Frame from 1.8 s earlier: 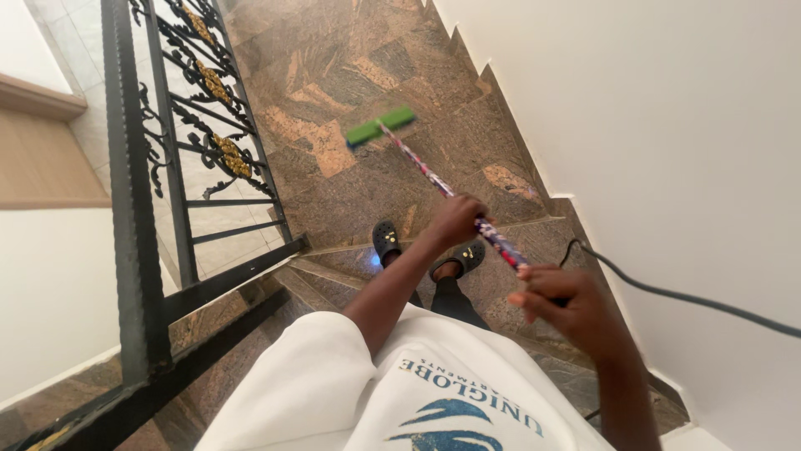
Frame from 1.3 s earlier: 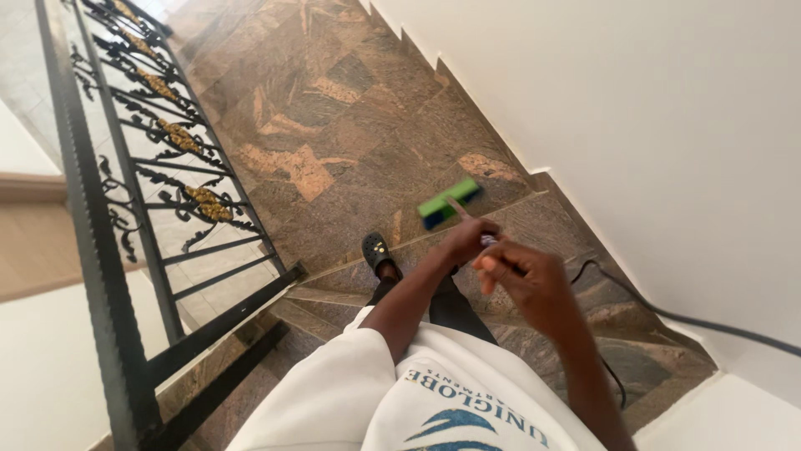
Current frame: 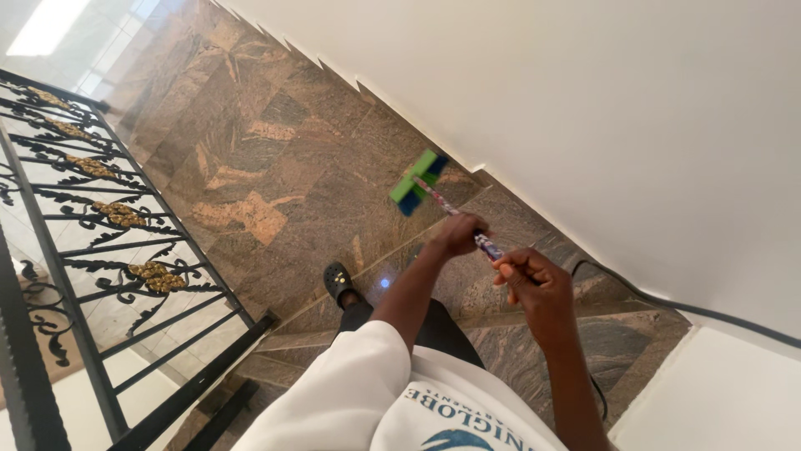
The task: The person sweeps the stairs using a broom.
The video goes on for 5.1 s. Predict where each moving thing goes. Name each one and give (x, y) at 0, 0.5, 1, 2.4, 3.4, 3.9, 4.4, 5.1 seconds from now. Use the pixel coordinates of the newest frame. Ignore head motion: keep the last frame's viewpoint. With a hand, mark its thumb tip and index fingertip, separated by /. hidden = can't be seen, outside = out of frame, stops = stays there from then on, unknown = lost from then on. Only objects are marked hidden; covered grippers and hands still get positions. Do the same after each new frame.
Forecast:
green broom with patterned handle: (446, 207) (373, 146) (447, 252) (365, 354) (354, 270) (348, 197) (342, 200) (342, 205)
left hand: (488, 237)/(482, 238) (419, 190)/(416, 186) (502, 270)/(498, 273) (430, 325)/(426, 332) (413, 244)/(414, 243) (415, 184)/(417, 189) (407, 215)/(402, 213) (407, 213)/(402, 210)
right hand: (503, 264)/(497, 265) (444, 229)/(437, 222) (531, 294)/(510, 296) (434, 436)/(430, 432) (400, 301)/(402, 304) (371, 187)/(373, 198) (376, 228)/(372, 225) (360, 232)/(357, 237)

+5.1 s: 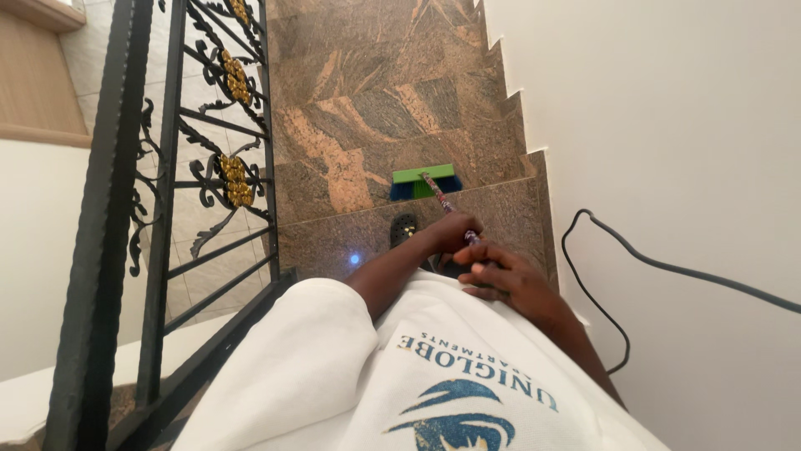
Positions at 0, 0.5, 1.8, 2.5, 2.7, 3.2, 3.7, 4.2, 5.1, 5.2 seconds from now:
green broom with patterned handle: (444, 203) (428, 166) (473, 167) (533, 172) (533, 151) (573, 184) (548, 140) (576, 193) (531, 207) (507, 210)
left hand: (479, 244)/(475, 238) (470, 213)/(461, 209) (499, 220)/(493, 221) (541, 225)/(538, 223) (547, 216)/(543, 214) (592, 244)/(584, 244) (563, 196)/(554, 196) (596, 238)/(592, 239) (561, 241)/(555, 239) (537, 239)/(531, 236)
right hand: (480, 263)/(467, 260) (480, 263)/(478, 280) (519, 277)/(510, 284) (577, 248)/(568, 243) (581, 268)/(574, 258) (680, 260)/(661, 251) (595, 247)/(584, 243) (701, 256)/(679, 250) (634, 268)/(613, 264) (588, 264)/(573, 264)

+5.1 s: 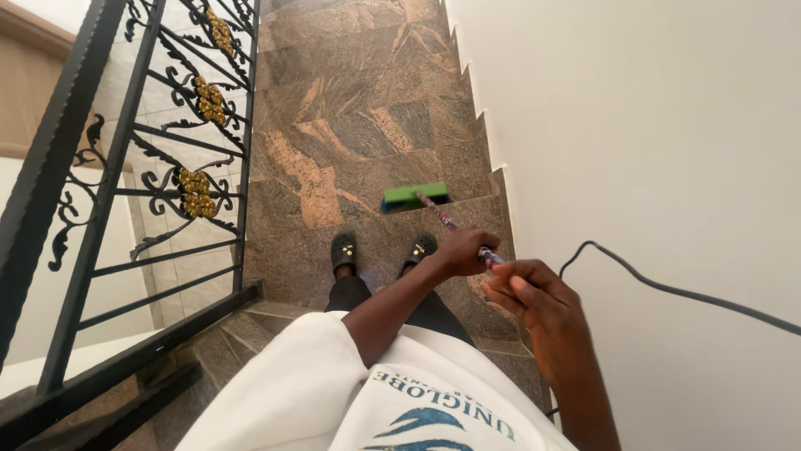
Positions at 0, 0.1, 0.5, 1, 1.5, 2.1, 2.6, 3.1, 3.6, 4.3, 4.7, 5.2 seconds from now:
green broom with patterned handle: (447, 222) (427, 225) (373, 196) (350, 240) (320, 207) (269, 255) (239, 206) (275, 236) (256, 257) (293, 204) (279, 214) (294, 235)
left hand: (490, 259)/(483, 257) (468, 256)/(462, 253) (422, 231)/(407, 232) (413, 263)/(407, 262) (378, 240)/(364, 242) (347, 251)/(335, 259) (309, 211)/(304, 210) (360, 241)/(357, 244) (331, 278)/(333, 270) (363, 209)/(362, 219) (357, 206)/(356, 222) (373, 228)/(365, 238)
right hand: (518, 281)/(502, 277) (481, 277)/(469, 277) (408, 292)/(401, 290) (391, 278)/(381, 289) (341, 312)/(345, 314) (286, 295)/(296, 298) (232, 327)/(259, 315) (375, 229)/(367, 251) (313, 282)/(305, 291) (276, 262)/(295, 276) (296, 267)/(315, 292) (312, 252)/(326, 274)

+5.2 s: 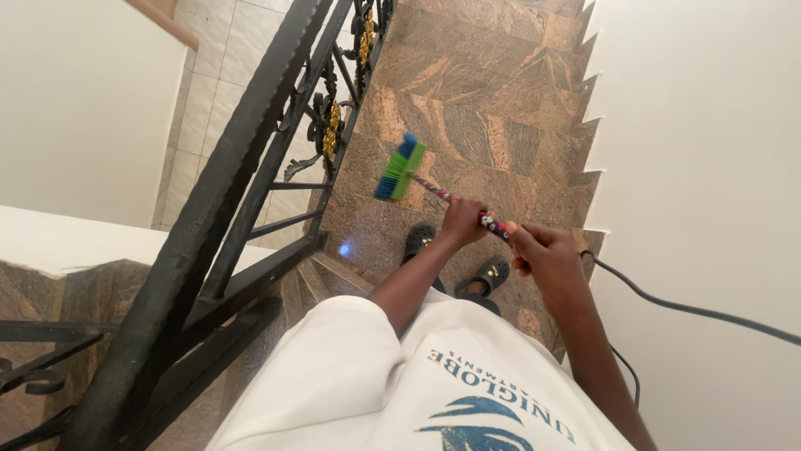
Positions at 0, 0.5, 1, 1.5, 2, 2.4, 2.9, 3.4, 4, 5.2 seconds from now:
green broom with patterned handle: (441, 194) (487, 184) (469, 209) (479, 215) (473, 187) (499, 233) (481, 215) (499, 242) (508, 203) (554, 202)
left hand: (494, 215)/(481, 221) (514, 236)/(497, 227) (499, 248)/(491, 245) (511, 253)/(493, 248) (488, 238)/(479, 233) (509, 296)/(511, 291) (482, 272)/(488, 266) (509, 303)/(509, 299) (504, 261)/(509, 252) (532, 267)/(540, 261)
right hand: (509, 226)/(508, 252) (476, 303)/(487, 302) (508, 283)/(511, 288) (521, 267)/(502, 269) (482, 290)/(496, 250) (550, 348)/(540, 328) (490, 313)/(496, 287) (535, 354)/(540, 327) (507, 277)/(502, 272) (544, 295)/(539, 287)

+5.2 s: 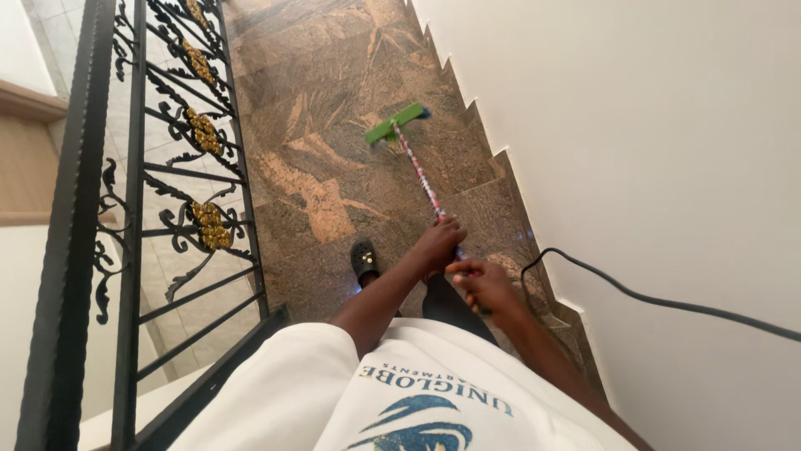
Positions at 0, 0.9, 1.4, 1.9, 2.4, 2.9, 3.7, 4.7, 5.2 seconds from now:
green broom with patterned handle: (428, 190) (489, 187) (479, 175) (464, 220) (413, 191) (384, 213) (325, 182) (327, 218) (383, 221)
left hand: (457, 250)/(460, 241) (499, 227)/(500, 225) (502, 236)/(507, 227) (503, 264)/(504, 259) (470, 247)/(470, 232) (441, 242)/(434, 237) (384, 207)/(368, 209) (385, 231)/(375, 234) (428, 238)/(417, 239)
right hand: (456, 282)/(450, 276) (500, 249)/(498, 246) (506, 261)/(500, 258) (533, 305)/(525, 296) (460, 259)/(453, 254) (434, 262)/(425, 257) (383, 245)/(372, 237) (386, 291)/(376, 280) (417, 273)/(413, 269)

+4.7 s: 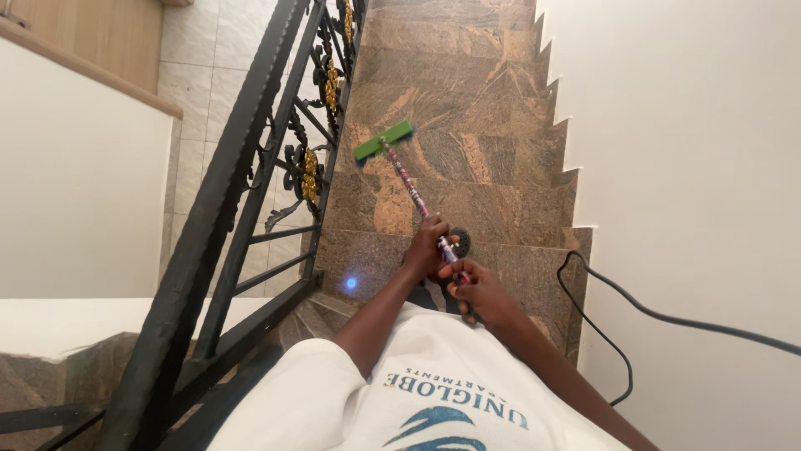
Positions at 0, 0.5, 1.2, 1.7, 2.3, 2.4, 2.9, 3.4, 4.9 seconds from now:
green broom with patterned handle: (417, 200) (461, 228) (515, 225) (543, 224) (523, 220) (517, 221) (530, 208) (530, 242) (564, 225)
left hand: (455, 237)/(444, 236) (486, 261)/(475, 257) (536, 267)/(528, 258) (576, 264)/(560, 257) (532, 264)/(533, 253) (521, 262)/(529, 253) (549, 261)/(548, 255) (542, 291)/(546, 288) (570, 291)/(563, 290)
right hand: (455, 294)/(447, 279) (486, 290)/(482, 285) (560, 284)/(558, 302) (629, 277)/(621, 290) (570, 274)/(567, 263) (558, 274)/(558, 268) (581, 326)/(577, 302) (585, 317)/(579, 303) (611, 356)/(609, 335)

